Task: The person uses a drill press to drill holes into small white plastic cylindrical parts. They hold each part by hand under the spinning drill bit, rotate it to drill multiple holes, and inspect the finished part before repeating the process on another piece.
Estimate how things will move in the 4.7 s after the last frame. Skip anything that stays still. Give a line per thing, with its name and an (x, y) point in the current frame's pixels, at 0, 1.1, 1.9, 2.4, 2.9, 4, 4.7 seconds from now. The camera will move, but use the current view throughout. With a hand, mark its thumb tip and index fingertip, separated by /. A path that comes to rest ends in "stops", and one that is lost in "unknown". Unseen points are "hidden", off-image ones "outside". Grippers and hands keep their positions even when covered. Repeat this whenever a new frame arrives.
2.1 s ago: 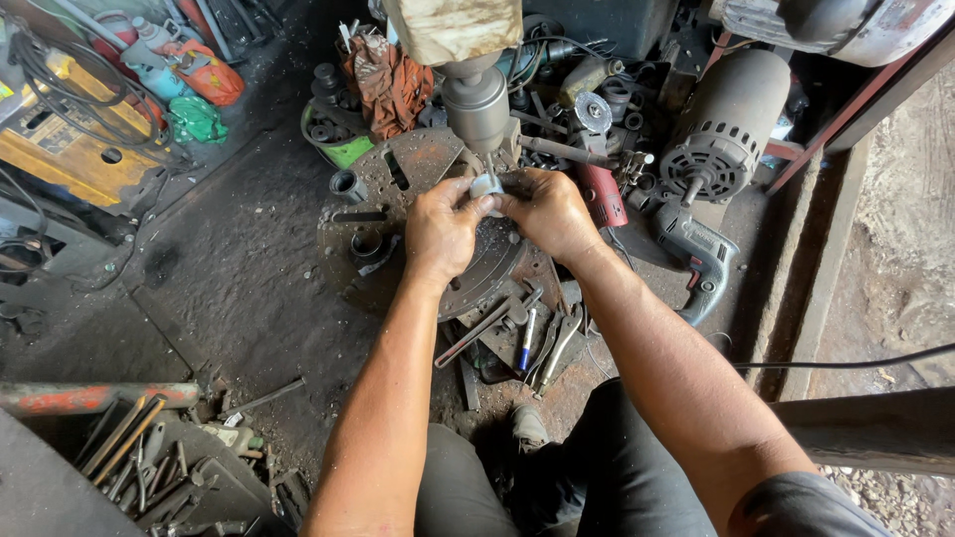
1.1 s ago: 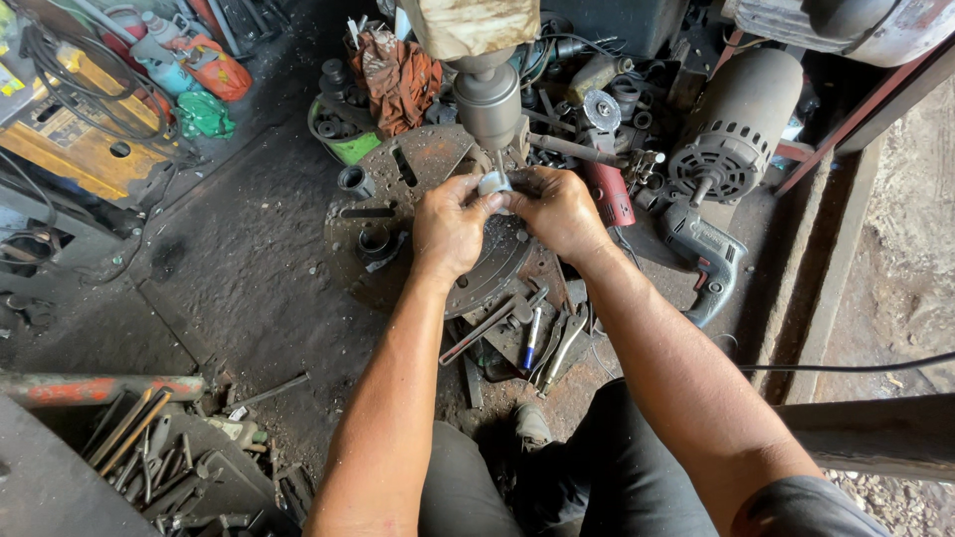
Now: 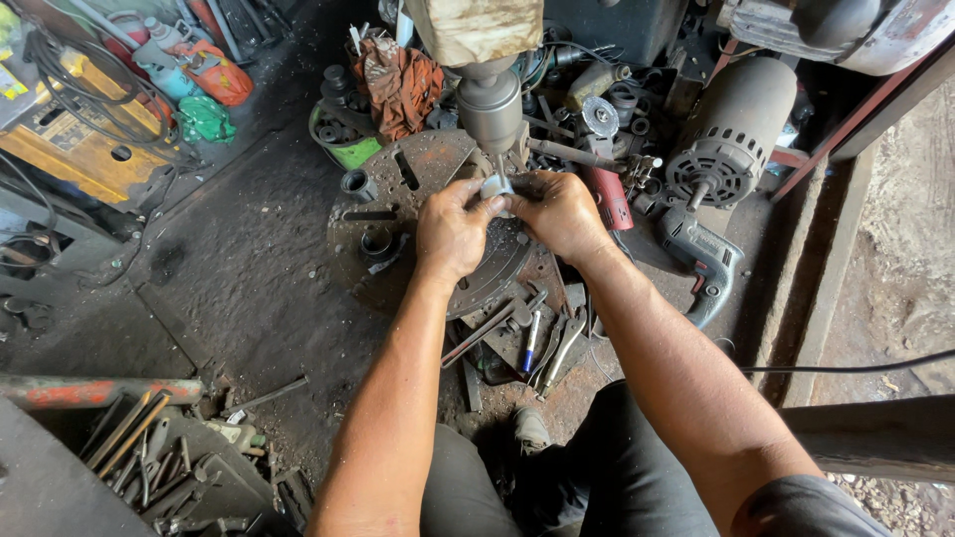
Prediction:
white plastic bushing: (495, 185) (498, 187) (497, 189) (497, 187) (498, 188) (497, 188) (504, 208)
left hand: (503, 194)/(491, 182) (504, 196)/(492, 184) (501, 200)/(491, 188) (503, 195)/(490, 184) (504, 196)/(492, 185) (505, 194)/(493, 183) (511, 227)/(496, 206)
right hand: (500, 196)/(508, 189) (504, 202)/(511, 187) (495, 198)/(506, 185) (497, 195)/(505, 186) (502, 198)/(506, 189) (500, 194)/(506, 186) (503, 222)/(511, 203)

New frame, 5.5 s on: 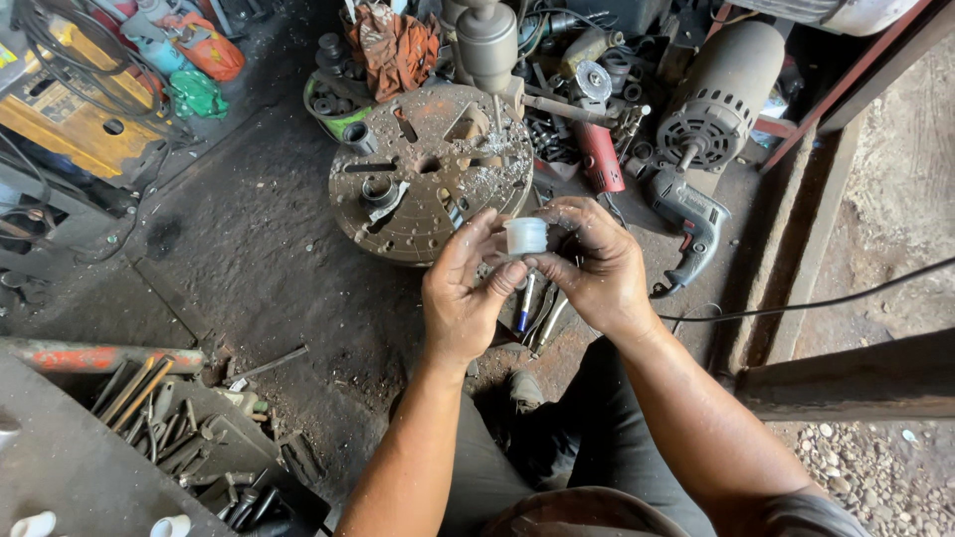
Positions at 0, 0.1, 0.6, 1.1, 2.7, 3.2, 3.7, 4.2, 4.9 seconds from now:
white plastic bushing: (525, 236) (525, 241) (526, 272) (542, 283) (551, 283) (562, 280) (575, 285) (581, 289) (572, 282)
metal ring bracket: (382, 197) (382, 197) (382, 197) (382, 197) (382, 197) (382, 197) (382, 197) (382, 197) (419, 199)
left hand: (522, 266)/(497, 213) (530, 277)/(506, 226) (496, 276)/(518, 261) (509, 277)/(524, 267) (550, 305)/(538, 263) (538, 264)/(519, 220) outside unknown
right hand: (525, 257)/(540, 220) (521, 264)/(539, 226) (530, 292)/(534, 271) (542, 300)/(545, 291) (572, 283)/(559, 286) (576, 291)/(568, 291) (596, 299)/(586, 290) (600, 296)/(600, 276) (592, 296)/(591, 271)

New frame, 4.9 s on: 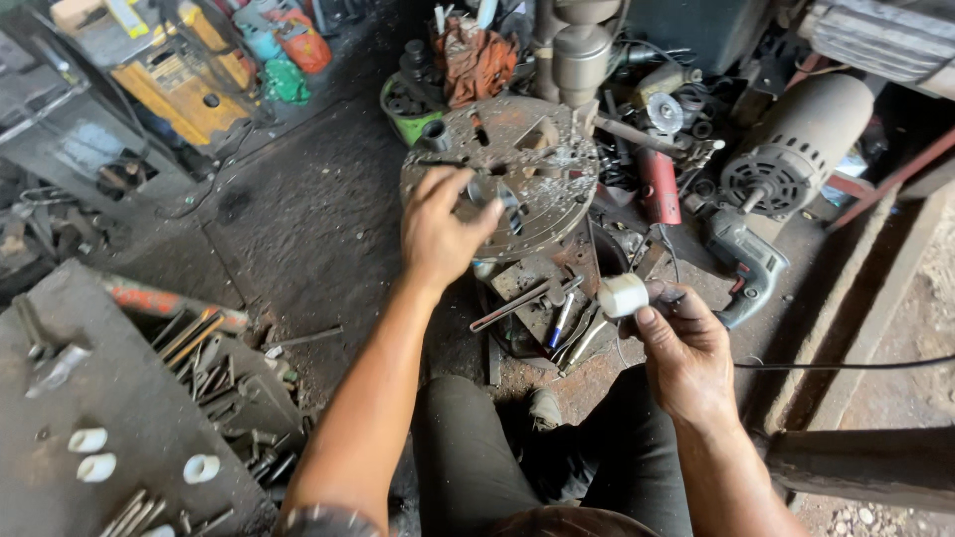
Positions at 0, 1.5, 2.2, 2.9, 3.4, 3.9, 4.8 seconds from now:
white plastic bushing: (622, 295) (617, 258) (619, 294) (612, 283) (591, 281) (595, 284) (600, 283)
metal ring bracket: (485, 197) (615, 285) (623, 312) (622, 298) (598, 293) (601, 300) (614, 297)
left hand: (501, 206)/(473, 181) (626, 327)/(587, 274) (634, 340)/(613, 272) (618, 298)/(603, 272) (578, 283)/(587, 269) (570, 288)/(581, 270) (622, 323)/(621, 305)
right hand: (641, 311)/(643, 287) (630, 306)/(636, 244) (624, 347)/(629, 277) (627, 308)/(610, 272) (613, 302)/(597, 287) (618, 308)/(602, 292) (613, 311)/(605, 294)

